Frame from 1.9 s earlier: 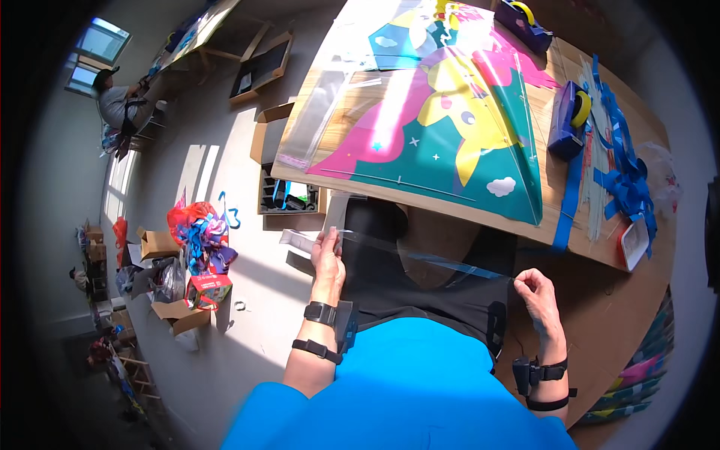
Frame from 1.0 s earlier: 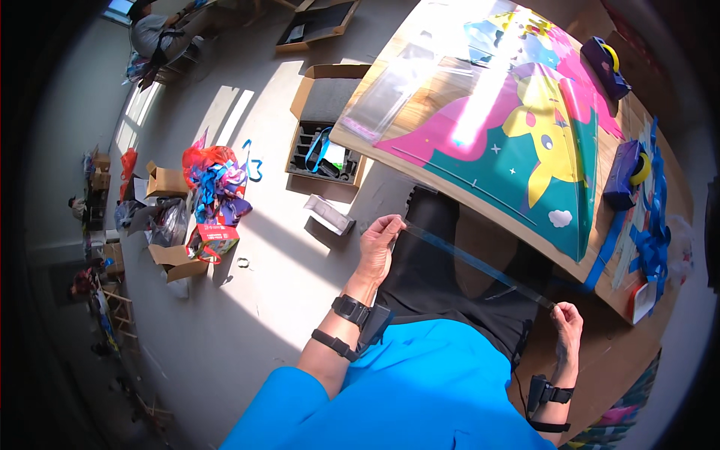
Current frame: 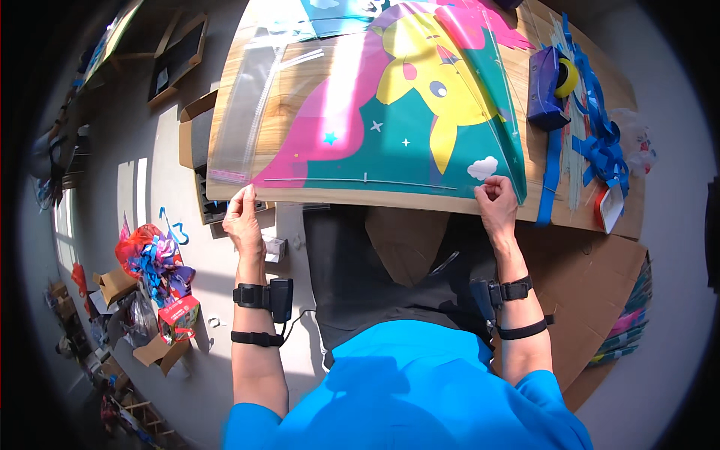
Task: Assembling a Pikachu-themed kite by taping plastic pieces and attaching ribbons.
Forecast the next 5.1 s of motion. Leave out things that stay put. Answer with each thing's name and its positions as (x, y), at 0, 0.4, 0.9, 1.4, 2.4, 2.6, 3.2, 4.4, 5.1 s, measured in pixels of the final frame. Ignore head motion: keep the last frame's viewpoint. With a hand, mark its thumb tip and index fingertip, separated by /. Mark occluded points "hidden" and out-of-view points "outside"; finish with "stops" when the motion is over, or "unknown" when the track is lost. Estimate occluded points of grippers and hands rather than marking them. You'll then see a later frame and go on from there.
long clear tape strip: (366, 189) (376, 188) (379, 187) (365, 189) (380, 187) (380, 186) (380, 187) (374, 187) (368, 188)
left hand: (250, 189)/(252, 185) (261, 178)/(260, 178) (263, 176)/(261, 179) (256, 177)/(254, 178) (267, 176)/(265, 176) (265, 177)/(263, 176) (266, 177)/(263, 177) (262, 175)/(257, 177) (260, 176)/(255, 176)

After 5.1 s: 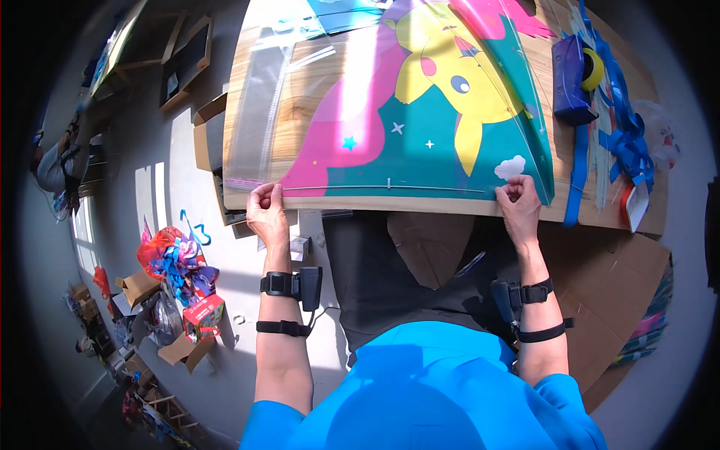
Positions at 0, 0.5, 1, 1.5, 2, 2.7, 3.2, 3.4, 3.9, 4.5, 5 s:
left hand: (277, 185)/(273, 186) (274, 184)/(268, 184) (275, 184)/(269, 184) (275, 184)/(269, 185) (275, 183)/(271, 185) (360, 212)/(343, 170) (357, 212)/(335, 171) (361, 213)/(335, 169) (340, 214)/(308, 175) (356, 215)/(337, 173) (428, 227)/(429, 182)
right hand: (500, 188)/(510, 181) (497, 188)/(507, 181) (495, 189)/(506, 181) (494, 189)/(506, 182) (496, 193)/(510, 184) (362, 219)/(366, 174) (457, 218)/(482, 178) (471, 219)/(507, 179) (378, 224)/(382, 176) (433, 221)/(444, 177) (598, 122)/(593, 125)

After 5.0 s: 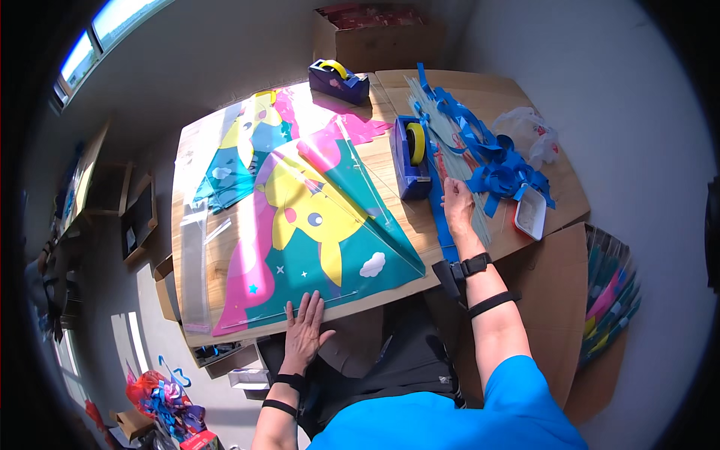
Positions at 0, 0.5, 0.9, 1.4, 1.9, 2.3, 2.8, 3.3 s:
short clear tape piece: hidden hidden (419, 189) (415, 208) (325, 307) (331, 318) (318, 332) (294, 311)
left hand: (335, 333)/(320, 300) (335, 334)/(325, 302) (334, 336)/(324, 304) (339, 337)/(326, 300) (333, 316)/(325, 297) (319, 327)/(322, 329) (316, 340)/(322, 337) (299, 337)/(291, 317)
right hand: (443, 180)/(445, 183) (422, 168)/(426, 175) (423, 187)/(424, 192) (421, 207)/(415, 211) (349, 302)/(329, 303) (337, 300)/(337, 305) (316, 325)/(320, 322) (299, 304)/(302, 302)

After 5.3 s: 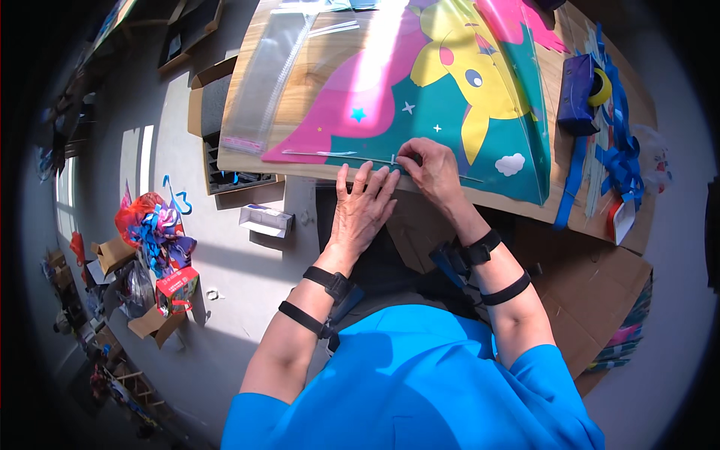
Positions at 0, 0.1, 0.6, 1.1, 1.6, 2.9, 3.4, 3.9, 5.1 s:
short clear tape piece: hidden hidden hidden hidden hidden (573, 124) (562, 144) (465, 193) (392, 163)
left hand: (389, 202)/(396, 171) (389, 202)/(396, 172) (387, 203)/(396, 173) (377, 215)/(392, 193) (408, 248)/(431, 235) (433, 247)/(450, 238) (454, 245)/(465, 233) (456, 190)/(458, 176) (361, 199)/(364, 174)
right hand: (400, 159)/(404, 155) (398, 159)/(404, 154) (406, 152)/(423, 133) (417, 136)/(427, 126) (577, 115)/(577, 123) (578, 125)/(573, 128) (556, 132)/(553, 139) (500, 189)/(464, 186) (413, 150)/(418, 148)

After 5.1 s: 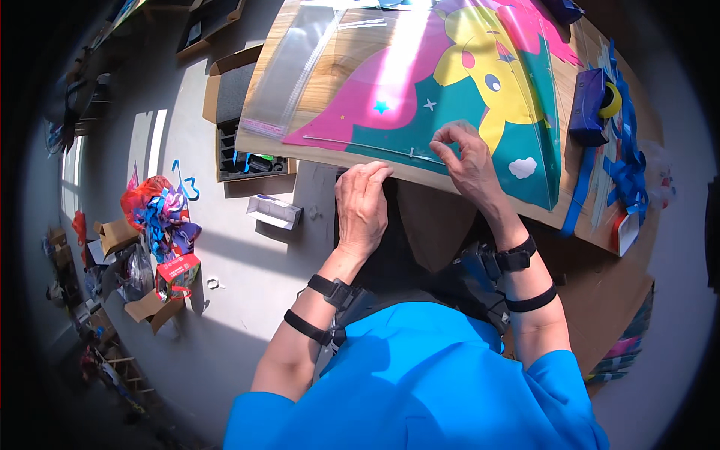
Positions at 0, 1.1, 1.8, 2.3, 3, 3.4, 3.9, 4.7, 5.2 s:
Pikachu kite: (486, 82) (486, 82) (486, 82) (486, 82) (486, 82) (486, 82) (486, 82) (559, 145) (619, 100)
short clear tape piece: (412, 156) (398, 155) (399, 153) (400, 152) (397, 153) hidden hidden hidden hidden
left hand: (379, 190)/(384, 165) (372, 191)/(393, 170) (372, 190)/(394, 169) (379, 188)/(402, 161) (376, 187)/(400, 161) (395, 189)/(403, 149) (392, 183)/(400, 153) (385, 182)/(429, 169) unknown
right hand: (434, 145)/(438, 144) (406, 153)/(410, 151) (407, 146)/(411, 144) (406, 146)/(410, 145) (405, 142)/(427, 131) (411, 154)/(427, 125) (495, 205)/(503, 183) (539, 226)/(575, 208) (629, 181)/(630, 167)

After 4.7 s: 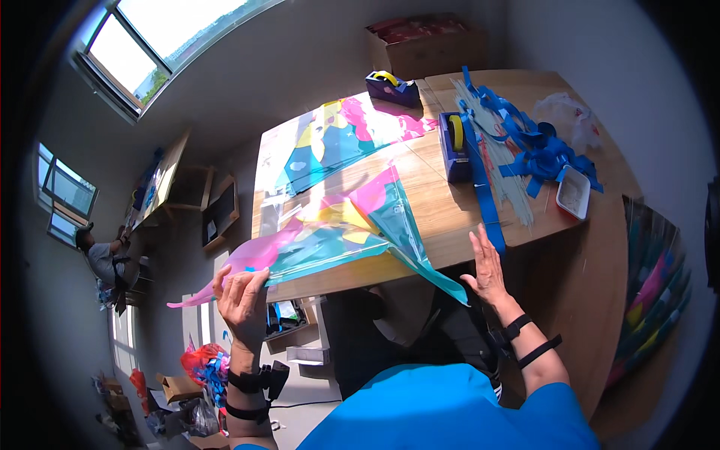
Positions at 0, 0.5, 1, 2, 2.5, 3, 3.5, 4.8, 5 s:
Pikachu kite: (343, 225) (318, 190) (380, 221) (370, 189) stops
blue ribbon: (543, 156) (543, 156) (543, 156) (543, 156) (543, 156) (543, 156) (543, 156) (563, 131) (583, 144)
left hand: (263, 279)/(266, 270) (131, 278)/(128, 267) (237, 209)/(238, 205) (372, 258)/(358, 228) (382, 263)/(367, 233) (396, 280)/(374, 251) stops
right hand: (469, 268)/(474, 234) (428, 188)/(433, 177) (480, 139)/(483, 137) (398, 234)/(389, 205) (382, 247)/(383, 222) (382, 244)/(383, 220) (528, 214)/(530, 212) (566, 99)/(564, 98) (585, 76)/(583, 73)

